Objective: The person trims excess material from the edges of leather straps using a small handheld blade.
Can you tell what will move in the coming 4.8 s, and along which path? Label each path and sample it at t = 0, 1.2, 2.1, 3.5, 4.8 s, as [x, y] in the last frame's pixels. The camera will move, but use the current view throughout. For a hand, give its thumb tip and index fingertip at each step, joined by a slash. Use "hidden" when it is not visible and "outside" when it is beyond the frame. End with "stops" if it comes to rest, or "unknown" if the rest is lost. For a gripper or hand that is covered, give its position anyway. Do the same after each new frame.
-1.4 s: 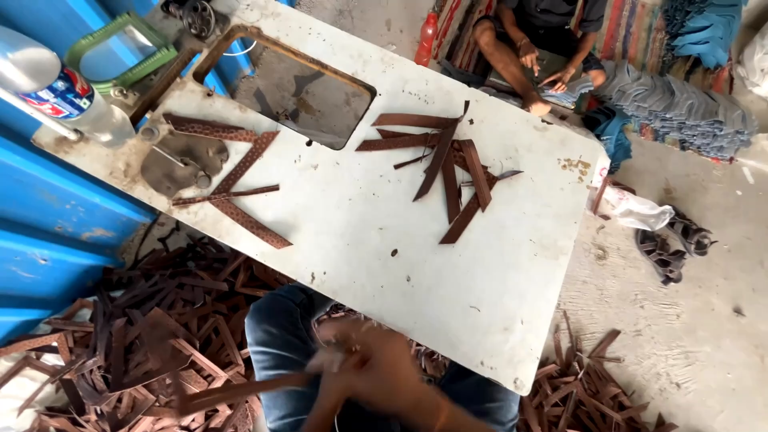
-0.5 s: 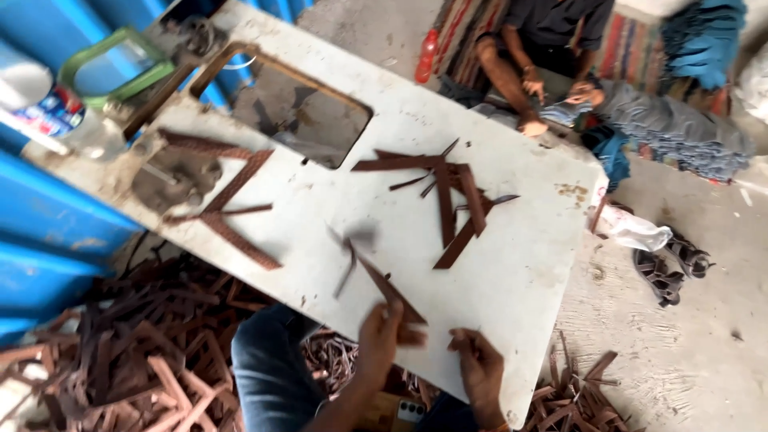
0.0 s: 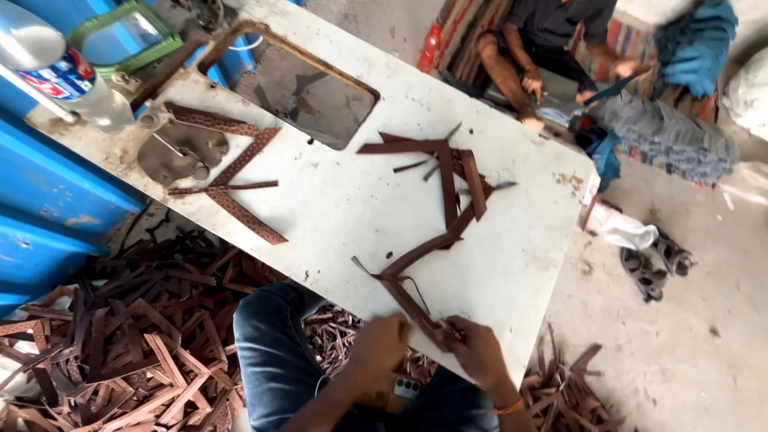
brown V-shaped leather strap: [394, 276] [413, 286] stops
small metal trimming snips: [446, 329] [428, 317] [417, 299] stops
left hand: [415, 324]/[406, 331] [405, 304]/[404, 291] [400, 291]/[397, 293] stops
right hand: [438, 331]/[443, 325] [409, 312]/[408, 309] [415, 304]/[422, 291] stops

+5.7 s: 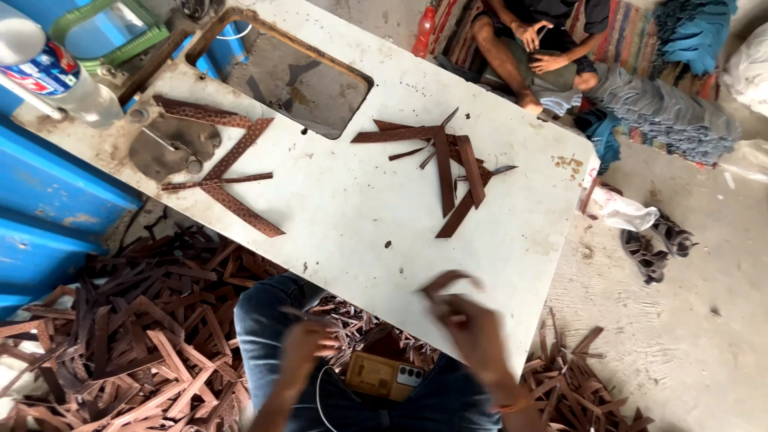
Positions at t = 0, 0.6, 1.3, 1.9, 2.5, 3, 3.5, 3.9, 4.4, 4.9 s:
brown V-shaped leather strap: [438, 134] [438, 134] [426, 165] [423, 289] [424, 282] [424, 286] [419, 282] stops
brown V-shaped leather strap: [463, 142] [463, 142] [463, 161] [451, 156] stops
small metal trimming snips: [451, 314] [454, 313] [458, 311] [488, 336] [438, 279] [446, 311] [434, 303] [434, 301] [435, 303] [428, 296]
left hand: [325, 329]/[331, 325] [416, 239]/[411, 242] [416, 176]/[413, 163] [409, 285]/[406, 273] [417, 303]/[419, 291] [414, 296]/[417, 288] [411, 289]/[408, 289] [417, 289]/[409, 290] stops
right hand: [432, 314]/[434, 300] [461, 308]/[451, 305] [452, 303]/[448, 302] [494, 320]/[467, 325] [431, 281]/[443, 287] [434, 307]/[441, 292] [433, 305]/[441, 294] [433, 305]/[439, 295] [431, 304]/[438, 296] [431, 297]/[435, 292]

